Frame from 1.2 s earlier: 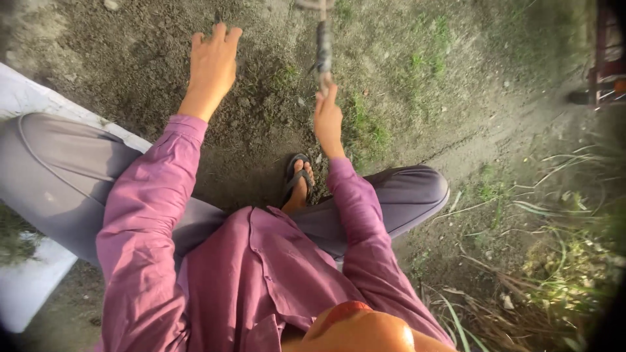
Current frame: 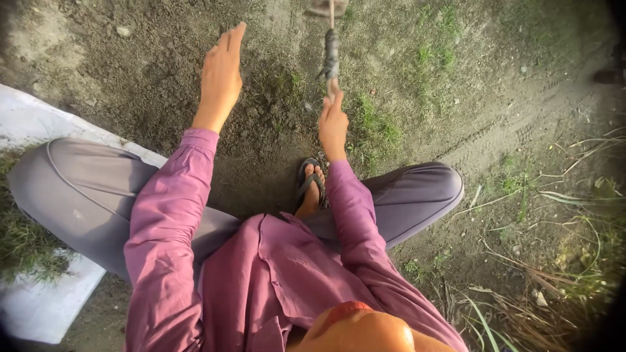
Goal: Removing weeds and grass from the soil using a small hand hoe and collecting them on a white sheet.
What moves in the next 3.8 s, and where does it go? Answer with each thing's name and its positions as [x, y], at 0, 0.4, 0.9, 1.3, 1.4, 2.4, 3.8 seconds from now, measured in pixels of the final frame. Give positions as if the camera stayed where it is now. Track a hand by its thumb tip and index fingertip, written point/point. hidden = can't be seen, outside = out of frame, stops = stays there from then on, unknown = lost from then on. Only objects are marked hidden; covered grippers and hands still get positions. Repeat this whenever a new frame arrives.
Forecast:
small hand hoe with wooden handle: [332, 62] [331, 68] [312, 96] [312, 102] [312, 110] [322, 82] [313, 71]
left hand: [232, 58]/[238, 34] [232, 63]/[237, 35] [227, 63]/[235, 27] [235, 56]/[243, 46] [234, 57]/[243, 40] [247, 48]/[244, 48] [238, 64]/[235, 54]
right hand: [324, 102]/[337, 90] [323, 105]/[333, 94] [317, 114]/[327, 100] [318, 124]/[325, 110] [317, 135]/[322, 120] [321, 112]/[334, 97] [258, 94]/[261, 83]

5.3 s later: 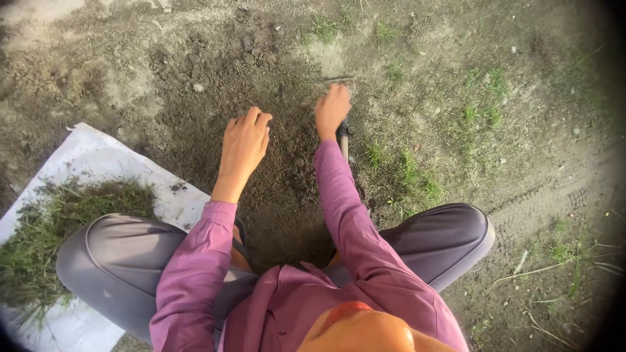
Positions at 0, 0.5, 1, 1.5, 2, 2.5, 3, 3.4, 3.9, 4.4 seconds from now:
small hand hoe with wooden handle: [342, 131] [348, 106] [326, 66] [339, 59] [326, 96] [307, 83] [303, 95] [310, 93] [304, 96] [315, 86]
right hand: [323, 97]/[330, 85] [341, 121]/[350, 121] [334, 87]/[339, 70] [336, 93]/[345, 71] [336, 114]/[337, 92] [313, 100]/[319, 77] [311, 120]/[315, 97] [320, 112]/[324, 92] [310, 115]/[314, 97] [320, 111]/[327, 98]

